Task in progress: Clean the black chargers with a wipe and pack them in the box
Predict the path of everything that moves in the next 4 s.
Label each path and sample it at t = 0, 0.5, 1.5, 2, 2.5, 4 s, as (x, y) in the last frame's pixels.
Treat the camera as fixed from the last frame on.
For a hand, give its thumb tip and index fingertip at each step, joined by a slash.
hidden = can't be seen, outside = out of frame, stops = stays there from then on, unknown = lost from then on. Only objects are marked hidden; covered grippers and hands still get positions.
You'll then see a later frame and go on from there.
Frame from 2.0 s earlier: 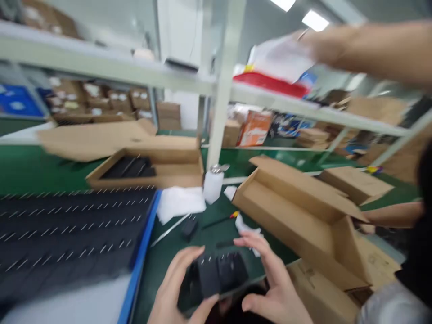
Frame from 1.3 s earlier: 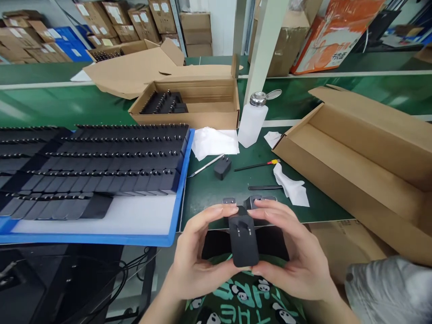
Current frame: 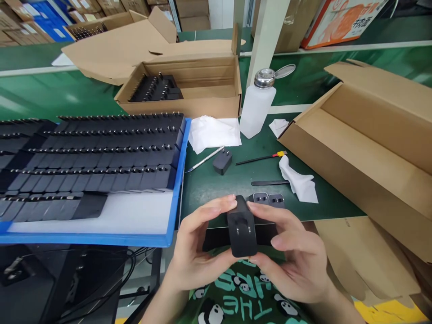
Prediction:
pair of black chargers: (242, 230) (248, 210) (239, 210) stops
pair of black chargers: (268, 201) (268, 201) (268, 202) (267, 200) (270, 206) (261, 209)
left hand: (243, 252)/(219, 212) (251, 230)/(237, 190) (238, 224)/(234, 183) (240, 224)/(233, 185) (242, 227)/(233, 185) (243, 214)/(251, 193)
right hand: (256, 252)/(271, 245) (279, 231)/(293, 213) (261, 225)/(270, 180) (261, 224)/(270, 178) (261, 226)/(264, 185) (252, 227)/(254, 192)

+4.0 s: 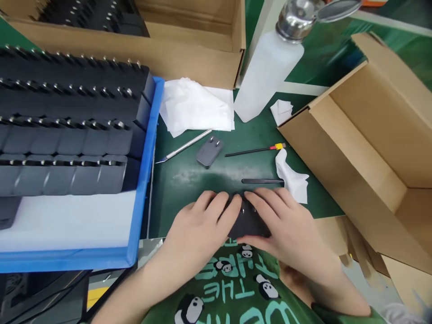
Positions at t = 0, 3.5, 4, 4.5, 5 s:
pair of black chargers: (229, 214) (196, 210) (147, 258) (142, 266) (137, 275)
crumpled white wipe: (292, 179) hidden hidden (172, 239) (231, 203)
left hand: (232, 222)/(243, 199) (207, 216)/(193, 191) (66, 269)/(162, 202) unknown

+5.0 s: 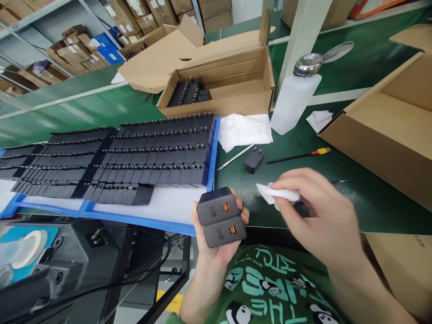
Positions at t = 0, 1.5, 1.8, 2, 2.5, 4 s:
pair of black chargers: (221, 219) (286, 240) outside outside (396, 89) (407, 85)
crumpled white wipe: (277, 193) (275, 177) (275, 177) (275, 177) (275, 177) (259, 225)
right hand: (280, 192)/(271, 193) (290, 267)/(283, 204) outside (431, 91)/outside (397, 82)/(415, 68) (286, 238)/(266, 223)

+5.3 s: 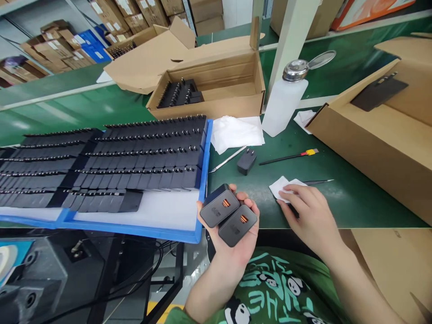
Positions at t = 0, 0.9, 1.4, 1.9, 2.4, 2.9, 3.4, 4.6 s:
pair of black chargers: (228, 216) (232, 208) (240, 235) (229, 234) (231, 235) (221, 229) (309, 203) hidden
crumpled white wipe: (285, 188) (283, 182) (274, 178) stops
left hand: (201, 196)/(230, 189) (201, 195)/(229, 187) (211, 212)/(244, 192) (239, 206)/(251, 194) (233, 209)/(248, 204) (243, 199)/(255, 190) (306, 184)/(320, 181) (425, 200)/(421, 163)
right hand: (284, 200)/(281, 193) (289, 192)/(276, 177) (260, 229)/(233, 197) (268, 231)/(241, 206) (274, 234)/(247, 206) (278, 230)/(250, 208) outside unknown

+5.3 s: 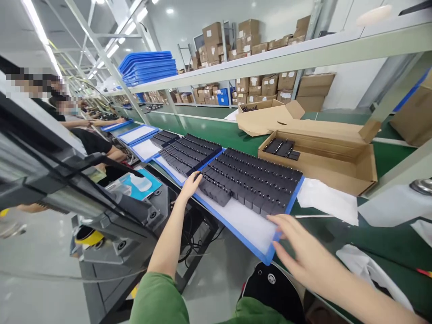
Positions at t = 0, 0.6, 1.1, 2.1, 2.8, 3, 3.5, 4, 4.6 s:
row of six black chargers: (213, 190) (236, 212) (287, 270) (377, 321) (373, 314) (374, 314) (373, 316) (371, 310) (372, 308)
crumpled white wipe: (371, 270) (371, 270) (371, 270) (371, 270) (371, 270) (371, 270) (350, 249) (366, 254) outside
left hand: (204, 175)/(201, 170) (230, 212)/(234, 197) (273, 262)/(284, 247) (342, 318)/(333, 258) (337, 305)/(336, 265) (334, 299)/(338, 268) (326, 291)/(335, 269) (329, 289)/(336, 266) (348, 269)/(352, 235)
right hand: (278, 238)/(268, 217) (245, 232)/(256, 211) (325, 311)/(329, 274) outside/(425, 310) outside outside/(408, 289) (362, 260)/(370, 287) (403, 263)/(394, 261) outside

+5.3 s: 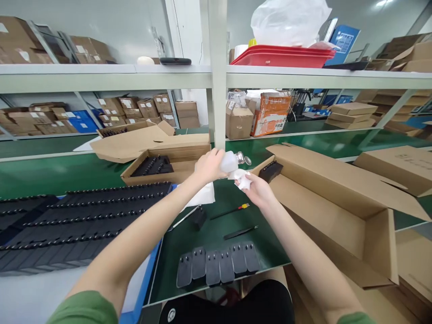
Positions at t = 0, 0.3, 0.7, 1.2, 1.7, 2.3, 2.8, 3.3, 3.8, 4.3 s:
row of six black chargers: (218, 265) (218, 265) (218, 265) (218, 265) (218, 265) (218, 265) (219, 265) (220, 265) (214, 256) (218, 265)
crumpled white wipe: (240, 179) (239, 177) (236, 174) (234, 171) (256, 190) (254, 252) (242, 259) (229, 268) (272, 242) (236, 262)
white plastic bottle with metal pump cap: (228, 162) (220, 159) (212, 153) (215, 160) (220, 177) stops
left hand: (229, 166)/(225, 157) (220, 168)/(221, 155) (213, 161)/(218, 147) (218, 170)/(217, 154) (229, 183)/(219, 169) (215, 292)/(211, 245) (213, 272)/(213, 249) (207, 273)/(212, 251) (200, 282)/(185, 232) (199, 280)/(193, 240)

